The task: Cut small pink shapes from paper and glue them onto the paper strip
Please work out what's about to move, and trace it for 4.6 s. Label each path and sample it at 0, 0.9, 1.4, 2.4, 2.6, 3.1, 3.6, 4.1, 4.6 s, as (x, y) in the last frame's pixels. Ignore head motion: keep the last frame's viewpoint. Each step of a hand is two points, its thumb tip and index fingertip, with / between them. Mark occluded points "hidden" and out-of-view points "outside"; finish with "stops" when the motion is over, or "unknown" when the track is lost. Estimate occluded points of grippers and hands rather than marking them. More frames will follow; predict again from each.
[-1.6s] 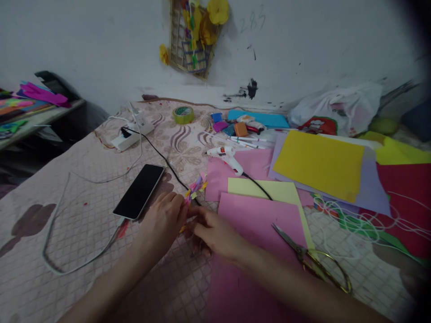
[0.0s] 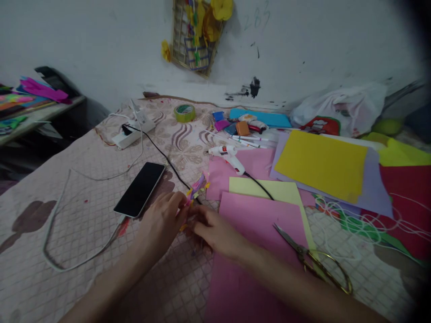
left hand: (186, 206)/(185, 210) (183, 207)/(183, 204) (184, 209)/(184, 206) (185, 209)/(186, 208) (185, 208)/(186, 207) (185, 207)/(183, 210) (170, 210)/(170, 208) (210, 271)/(216, 272) (216, 265)/(223, 253)
right hand: (188, 224)/(185, 219) (188, 224)/(185, 221) (189, 224)/(184, 220) (187, 224)/(183, 219) (188, 224)/(184, 220) (189, 225)/(184, 221) (212, 231)/(206, 217) (329, 260)/(312, 250) (328, 276)/(310, 264)

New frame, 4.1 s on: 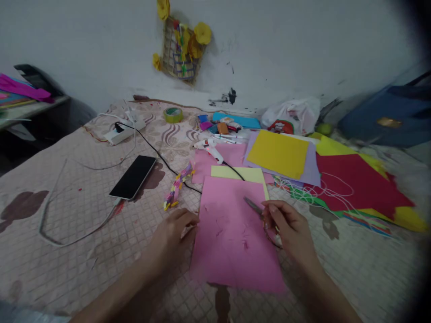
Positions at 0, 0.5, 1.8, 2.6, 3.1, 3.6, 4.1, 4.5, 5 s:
pink paper sheet: (234, 226) (234, 226) (234, 226) (235, 223) (231, 215) (231, 210) (231, 198) (237, 195) (245, 189)
gold-handled scissors: (263, 215) (263, 215) (269, 219) (283, 206) (281, 204) (303, 204) (314, 205) (321, 210) (332, 226)
left hand: (194, 226)/(199, 227) (199, 225)/(204, 216) (220, 243)/(224, 228) outside/(255, 295) (242, 301)/(265, 289) (241, 280)/(254, 278) (233, 236)/(232, 237) (244, 234)/(240, 233) (244, 216)/(246, 213)
right hand: (271, 206)/(264, 205) (270, 216)/(263, 214) (272, 230)/(269, 220) (288, 213)/(288, 211) (286, 213)/(285, 210) (304, 208)/(305, 204) (310, 208)/(310, 206) (317, 210)/(320, 209) (273, 213)/(267, 203)

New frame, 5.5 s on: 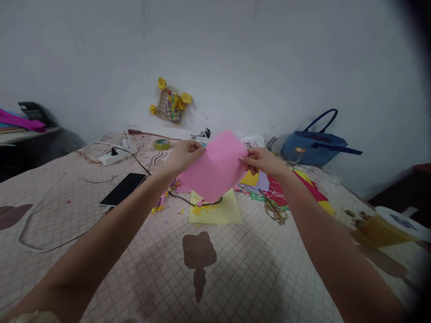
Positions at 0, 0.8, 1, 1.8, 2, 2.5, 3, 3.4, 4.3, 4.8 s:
pink paper sheet: (215, 166) (241, 200) (222, 226) (218, 229) stops
left hand: (205, 149)/(203, 154) (231, 238)/(235, 237) (220, 281)/(228, 276) (197, 272)/(201, 275) (193, 263)/(195, 268) (189, 253)/(189, 263) (195, 268)/(197, 267) (197, 266)/(196, 270) (187, 256)/(186, 265) (187, 256)/(184, 263)
right hand: (239, 160)/(246, 164) (269, 187)/(267, 192) (251, 226)/(251, 226) (244, 282)/(236, 272) (242, 268)/(238, 272) (240, 259)/(245, 269) (244, 265)/(245, 271) (235, 275)/(236, 275) (242, 264)/(244, 271) (246, 262)/(251, 270)

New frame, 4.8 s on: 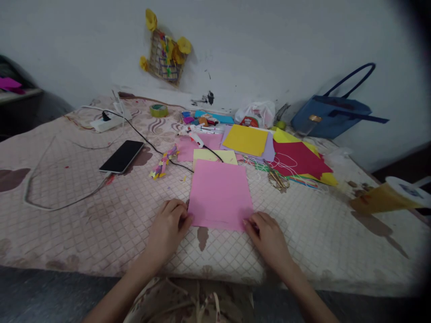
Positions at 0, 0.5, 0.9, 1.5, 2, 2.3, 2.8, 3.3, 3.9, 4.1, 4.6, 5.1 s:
paper strip decorated with colorful shapes: (164, 161) (164, 161) (164, 161) (164, 160) (163, 157) (162, 151) (164, 150) (163, 149) (164, 149) (164, 149) (164, 152) (165, 157)
left hand: (190, 216)/(188, 222) (190, 217)/(187, 221) (203, 222)/(210, 215) (158, 167)/(155, 160) (158, 166)/(155, 158) (159, 159)/(157, 157) (158, 160)/(159, 158) (158, 161)/(159, 158) (161, 163)/(162, 159) (162, 164)/(163, 159) (164, 161)/(161, 158) (158, 161)/(154, 156)
right hand: (246, 223)/(250, 229) (247, 222)/(254, 230) (241, 223)/(244, 226) stops

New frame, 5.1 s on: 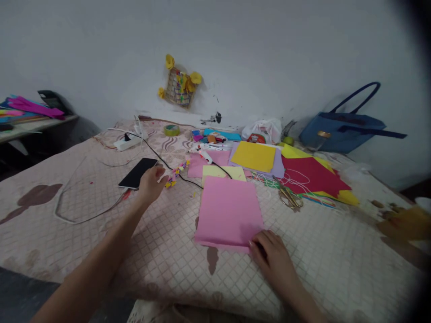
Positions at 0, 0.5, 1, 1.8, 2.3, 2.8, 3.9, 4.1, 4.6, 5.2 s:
left hand: (171, 178)/(167, 173) (210, 246)/(211, 252) (205, 235)/(202, 241) (229, 267)/(243, 255) (246, 290)/(251, 262) (208, 236)/(205, 240) (205, 239)/(209, 233) (242, 279)/(249, 258) (201, 286)/(210, 256) (200, 237)/(199, 240)
right hand: (252, 244)/(253, 249) (252, 245)/(253, 250) (253, 242)/(256, 249) (260, 242)/(266, 250) (259, 245)/(263, 249) (261, 244)/(262, 246) (270, 281)/(260, 253) (263, 278)/(254, 250) (264, 280)/(253, 252) (265, 251)/(268, 255)

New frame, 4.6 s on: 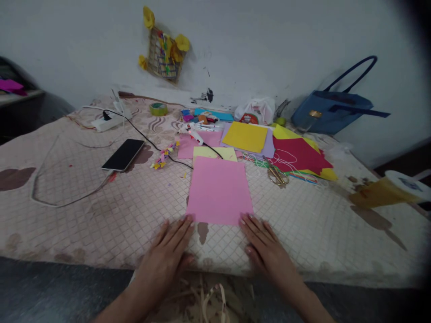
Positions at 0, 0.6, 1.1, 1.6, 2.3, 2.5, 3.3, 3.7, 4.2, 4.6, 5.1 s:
gold-handled scissors: (276, 173) (276, 173) (276, 173) (276, 173) (276, 173) (276, 173) (290, 176) (276, 223) stops
left hand: (191, 255)/(200, 229) (190, 213)/(189, 216) (189, 214)/(186, 218) (193, 218)/(205, 209) (189, 231)/(206, 221) (174, 234)/(190, 220) (210, 228)/(229, 211) (220, 220)/(237, 213) (232, 220)/(251, 217) stops
right hand: (249, 246)/(240, 223) (251, 222)/(254, 225) (248, 217)/(255, 224) (252, 217)/(253, 216) (251, 242)/(244, 218) (269, 228)/(260, 212) (287, 176)/(289, 178) (280, 231)/(279, 224) (277, 234)/(279, 229) stops

